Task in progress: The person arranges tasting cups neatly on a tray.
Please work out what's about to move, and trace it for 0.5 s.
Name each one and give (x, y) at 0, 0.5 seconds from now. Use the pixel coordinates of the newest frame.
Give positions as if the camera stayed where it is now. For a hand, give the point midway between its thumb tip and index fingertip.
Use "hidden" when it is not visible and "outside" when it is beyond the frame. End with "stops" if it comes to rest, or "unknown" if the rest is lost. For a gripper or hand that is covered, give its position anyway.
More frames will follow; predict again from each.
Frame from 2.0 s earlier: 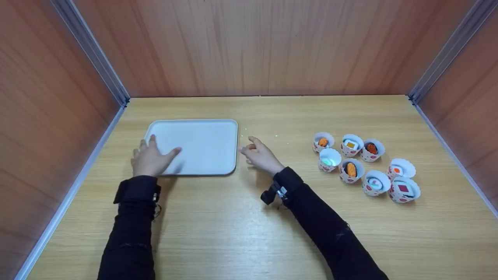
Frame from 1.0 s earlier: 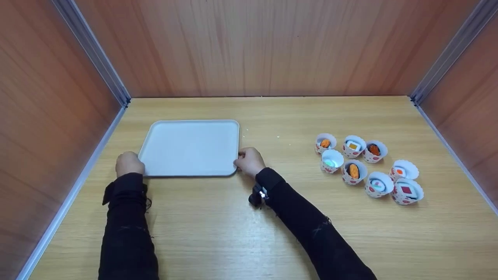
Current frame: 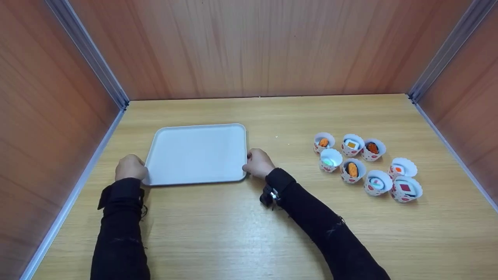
white rectangular tray: (198, 154) (207, 158)
right hand: (242, 165) (254, 169)

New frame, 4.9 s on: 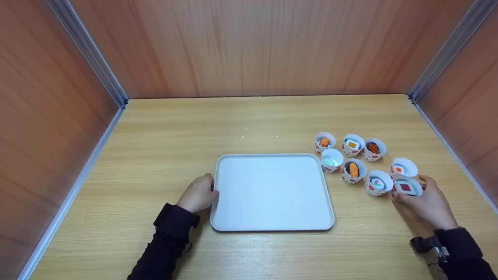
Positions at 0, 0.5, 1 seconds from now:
paper cup with red-centered square sushi: (407, 189) (409, 189) (394, 171)
right hand: (406, 184) (408, 186) (389, 169)

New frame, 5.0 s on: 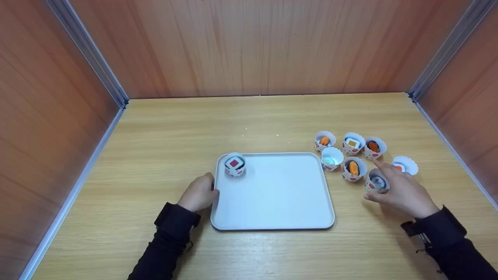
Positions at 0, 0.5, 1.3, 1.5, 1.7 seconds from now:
paper cup with pink-and-green-centered sushi: (377, 182) (377, 180) (378, 169) (370, 162) (355, 155)
right hand: (365, 178) (370, 178) (371, 166) (363, 158) (349, 152)

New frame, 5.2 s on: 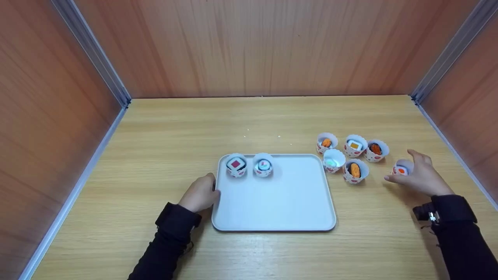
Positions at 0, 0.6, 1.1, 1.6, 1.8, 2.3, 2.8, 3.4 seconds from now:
paper cup with orange-centered white sushi: (402, 170) (402, 171) (397, 162) (365, 147) (347, 145) (299, 157) (288, 164) (287, 165)
right hand: (394, 163) (395, 170) (390, 160) (359, 145) (338, 144) (292, 157) (282, 164) (280, 165)

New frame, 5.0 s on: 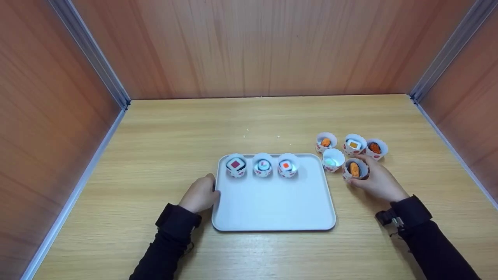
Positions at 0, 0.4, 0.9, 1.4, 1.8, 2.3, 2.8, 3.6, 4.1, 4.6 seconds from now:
paper cup with oblong orange sushi: (355, 170) (356, 171) (357, 166) (322, 160) (314, 162) (307, 166) stops
right hand: (349, 168) (351, 170) (351, 165) (317, 159) (308, 161) (302, 165) (304, 163) (328, 155) (328, 159) (329, 160)

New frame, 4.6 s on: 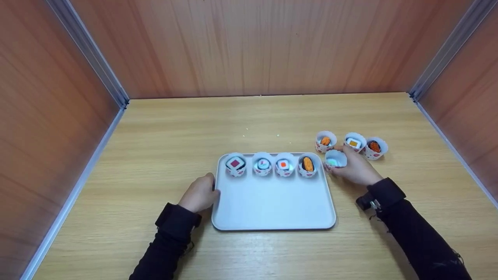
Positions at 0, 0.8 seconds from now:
paper cup with green-centered sushi: (335, 160) (321, 159)
right hand: (329, 159) (313, 158)

